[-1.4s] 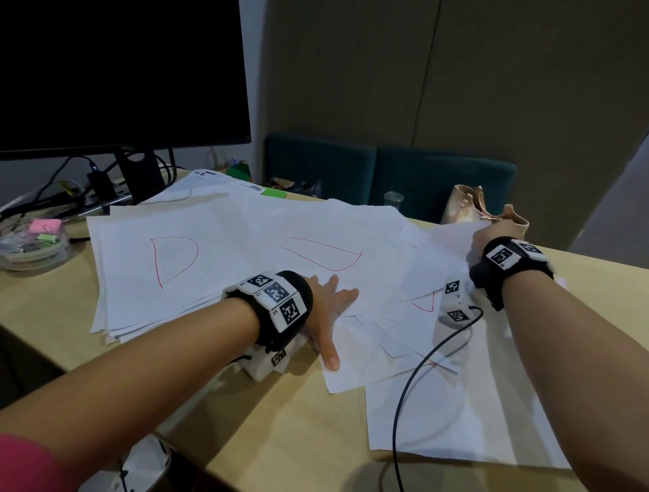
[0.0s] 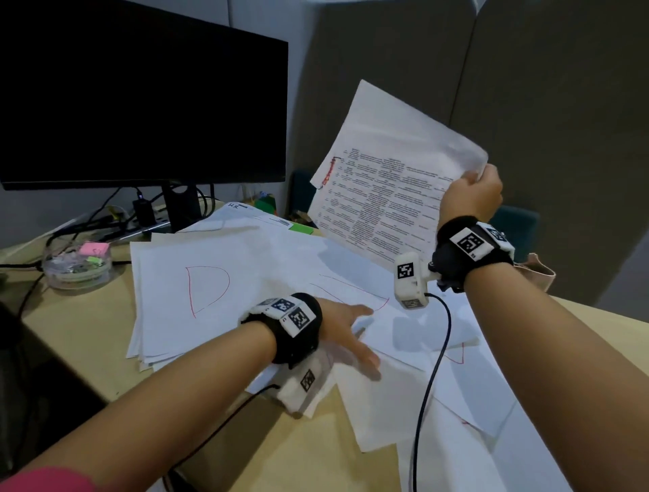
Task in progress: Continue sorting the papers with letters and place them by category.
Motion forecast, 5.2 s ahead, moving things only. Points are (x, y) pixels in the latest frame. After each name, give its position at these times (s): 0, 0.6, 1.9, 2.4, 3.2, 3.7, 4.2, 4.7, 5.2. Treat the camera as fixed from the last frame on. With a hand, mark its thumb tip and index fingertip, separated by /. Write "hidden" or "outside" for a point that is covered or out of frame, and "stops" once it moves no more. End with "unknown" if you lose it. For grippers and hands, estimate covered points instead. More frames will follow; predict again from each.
printed sheet with red heading and red HR mark: (390, 188) (357, 190) (271, 199) (290, 212) (326, 239) (363, 248) (384, 255) stops
white sheet with red letter G: hidden hidden (377, 240) (390, 256) (411, 318) (440, 341) stops
left hand: (382, 366)/(373, 308) (330, 232)/(330, 230) (220, 222)/(224, 211) (231, 226)/(238, 217) (275, 243)/(276, 246) (312, 247)/(312, 250) (335, 249)/(334, 252) stops
right hand: (477, 176)/(465, 174) (428, 217)/(424, 204) (432, 253)/(423, 247) (444, 245)/(443, 242) (503, 345)/(505, 338) (517, 341)/(533, 343) (543, 306)/(542, 299) (565, 323)/(565, 328) (556, 384)/(583, 385)

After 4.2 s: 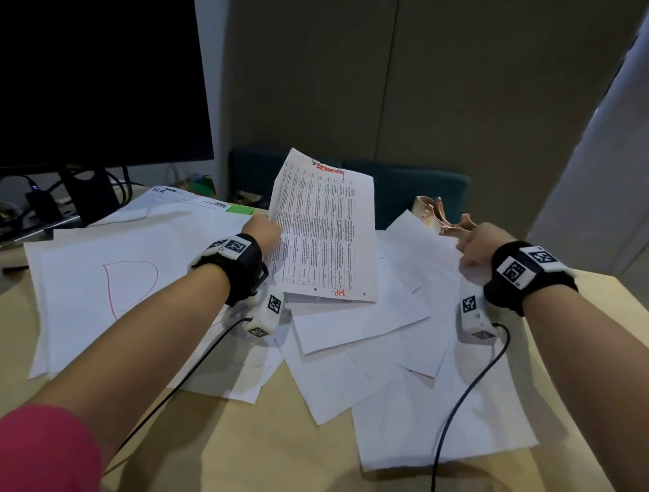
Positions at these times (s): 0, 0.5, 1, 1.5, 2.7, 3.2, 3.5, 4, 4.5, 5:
printed sheet with red heading and red HR mark: (322, 228) (323, 230) (323, 233) (317, 231) (307, 188) (332, 192) (338, 191) (328, 238) (314, 242) (305, 257)
printed sheet with red heading: hidden hidden hidden (461, 290) (405, 143) (414, 151) (396, 173) (370, 239) hidden hidden
white sheet with red letter X: hidden hidden hidden hidden hidden hidden hidden (490, 299) (455, 227) (467, 168)
left hand: (271, 227)/(272, 230) (270, 227)/(272, 231) (272, 229)/(276, 230) (266, 226)/(269, 229) (266, 144)/(265, 153) (310, 152)/(299, 165) (303, 166)/(302, 172) (295, 220)/(285, 219) (283, 224)/(273, 222) (276, 232)/(269, 234)
right hand: (468, 261)/(468, 255) (486, 274)/(486, 279) (481, 330)/(502, 327) (495, 269)/(490, 261) (425, 92)/(413, 94) (415, 118)/(396, 120) (484, 213)/(485, 208) (476, 302)/(491, 298) (487, 200)/(479, 197) (551, 128)/(547, 123)

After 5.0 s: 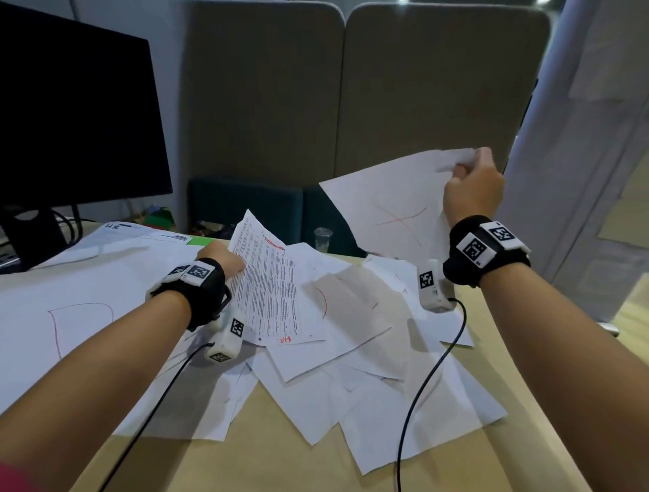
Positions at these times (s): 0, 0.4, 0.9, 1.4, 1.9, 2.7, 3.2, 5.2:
printed sheet with red heading and red HR mark: (271, 287) (268, 286) (271, 283) (278, 263) (267, 238) (231, 225) (230, 266) (276, 233)
printed sheet with red heading: hidden hidden hidden hidden (288, 158) (250, 158) hidden hidden
white sheet with red letter X: (398, 211) (404, 207) (396, 295) (392, 291) stops
white sheet with red letter D: (78, 327) (78, 327) (78, 327) (78, 327) (78, 327) (78, 327) (43, 325) (190, 321)
stack of white sheets with red letter F: hidden hidden hidden hidden hidden (152, 381) (142, 387) (218, 401)
left hand: (240, 264)/(234, 266) (236, 260)/(233, 262) (236, 261)/(238, 259) (244, 247)/(240, 239) (224, 234)/(218, 226) (69, 313)/(7, 306) (30, 349)/(5, 354) (131, 323)/(131, 324)
right hand: (471, 165)/(469, 160) (500, 212)/(519, 206) (471, 300)/(487, 302) (391, 272)/(398, 280) (300, 244)/(301, 233) (258, 239)/(260, 234) (265, 284)/(262, 284) (306, 255)/(299, 253)

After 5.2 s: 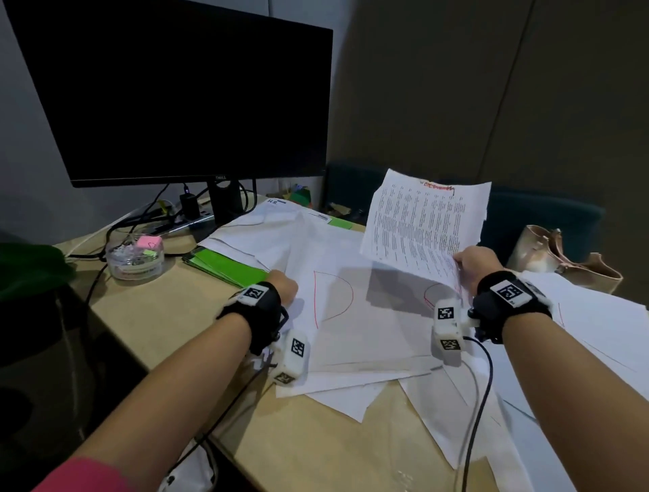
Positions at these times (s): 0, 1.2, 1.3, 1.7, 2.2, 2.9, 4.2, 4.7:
printed sheet with red heading and red HR mark: (423, 228) (357, 258) (357, 259) (356, 260) (357, 249) (374, 263) (394, 237) (353, 238)
white sheet with red letter D: (333, 298) (358, 319) (358, 319) (358, 319) (365, 323) (368, 323) (382, 331) (382, 331)
stack of white sheets with red letter F: (345, 378) (346, 403) (346, 403) (346, 403) (359, 420) (367, 422) (320, 373) (320, 373)
stack of printed forms marked H.R.: (262, 231) (262, 231) (262, 231) (262, 231) (262, 231) (262, 231) (262, 231) (264, 211)
left hand: (286, 287)/(284, 287) (290, 263)/(270, 247) (292, 262)/(271, 247) (272, 254)/(271, 250) (291, 263)/(292, 261) (298, 269)/(300, 257) (288, 260)/(271, 242) (285, 273)/(269, 264)
right hand: (455, 258)/(445, 254) (397, 262)/(397, 263) (397, 264)/(397, 265) (397, 263)/(397, 265) (400, 253)/(397, 257) (410, 270)/(409, 275) (421, 258)/(418, 263) (388, 249)/(379, 253)

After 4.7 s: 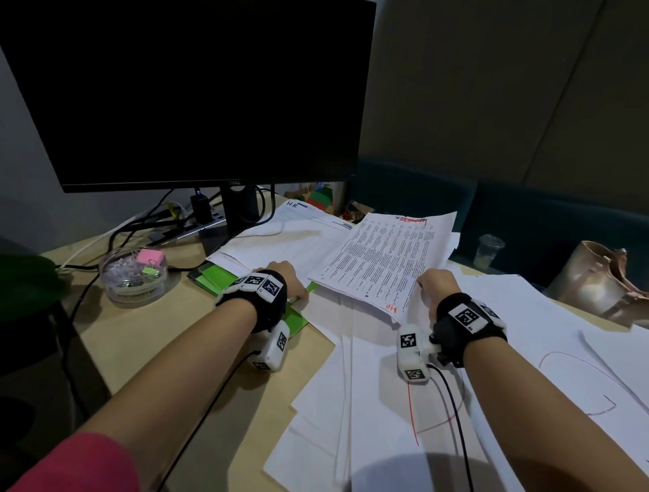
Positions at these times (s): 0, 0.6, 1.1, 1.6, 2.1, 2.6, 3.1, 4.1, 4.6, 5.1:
printed sheet with red heading and red HR mark: (387, 260) (385, 255) (389, 264) (388, 264) (344, 265) hidden hidden hidden hidden hidden
stack of printed forms marked H.R.: (286, 241) (283, 239) (286, 237) (287, 230) (288, 233) (325, 265) (337, 236) (338, 213) (336, 224) (340, 220)
left hand: (306, 300)/(288, 287) (305, 289)/(281, 275) (286, 274)/(278, 265) (268, 252)/(268, 250) (274, 255)/(275, 252) (329, 320)/(317, 303) (296, 235)/(287, 223) (291, 247)/(283, 220) (286, 275)/(280, 255) (276, 269)/(271, 251)
right hand: (431, 278)/(419, 280) (414, 272)/(409, 276) (416, 278)/(413, 279) (416, 279)/(413, 281) (383, 273)/(380, 269) (353, 280)/(355, 282) (375, 264)/(368, 241) (380, 253)/(378, 226) (373, 285)/(363, 266) (374, 293)/(362, 279)

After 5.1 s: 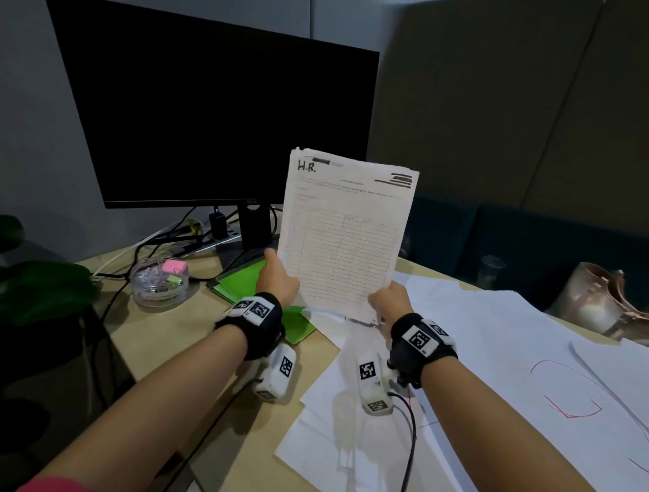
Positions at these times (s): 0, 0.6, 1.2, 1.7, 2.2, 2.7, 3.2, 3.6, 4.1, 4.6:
white sheet with red letter D: (430, 404) (430, 404) (430, 404) (430, 404) (430, 404) (430, 404) (435, 390) (433, 385) (448, 375) (461, 368)
stack of white sheets with red letter F: hidden hidden hidden hidden hidden outside outside outside (420, 471) (395, 380)
stack of printed forms marked H.R.: (345, 235) (324, 272) (304, 267) (299, 267) stops
left hand: (287, 279)/(282, 262) (269, 281)/(275, 255) (251, 281)/(249, 267) (258, 290)/(248, 273) (271, 297)/(262, 277) (348, 345)/(335, 311) (386, 348)/(363, 322) (383, 346)/(360, 322) (380, 347)/(356, 327) (376, 340)/(352, 328)
right hand: (375, 303)/(364, 289) (355, 300)/(358, 295) (337, 296)/(334, 288) (329, 299)/(330, 288) (338, 288)/(336, 284) (420, 319)/(423, 314) (467, 370)/(494, 379) (464, 373)/(485, 363) (475, 367)/(494, 364) (495, 363)/(504, 350)

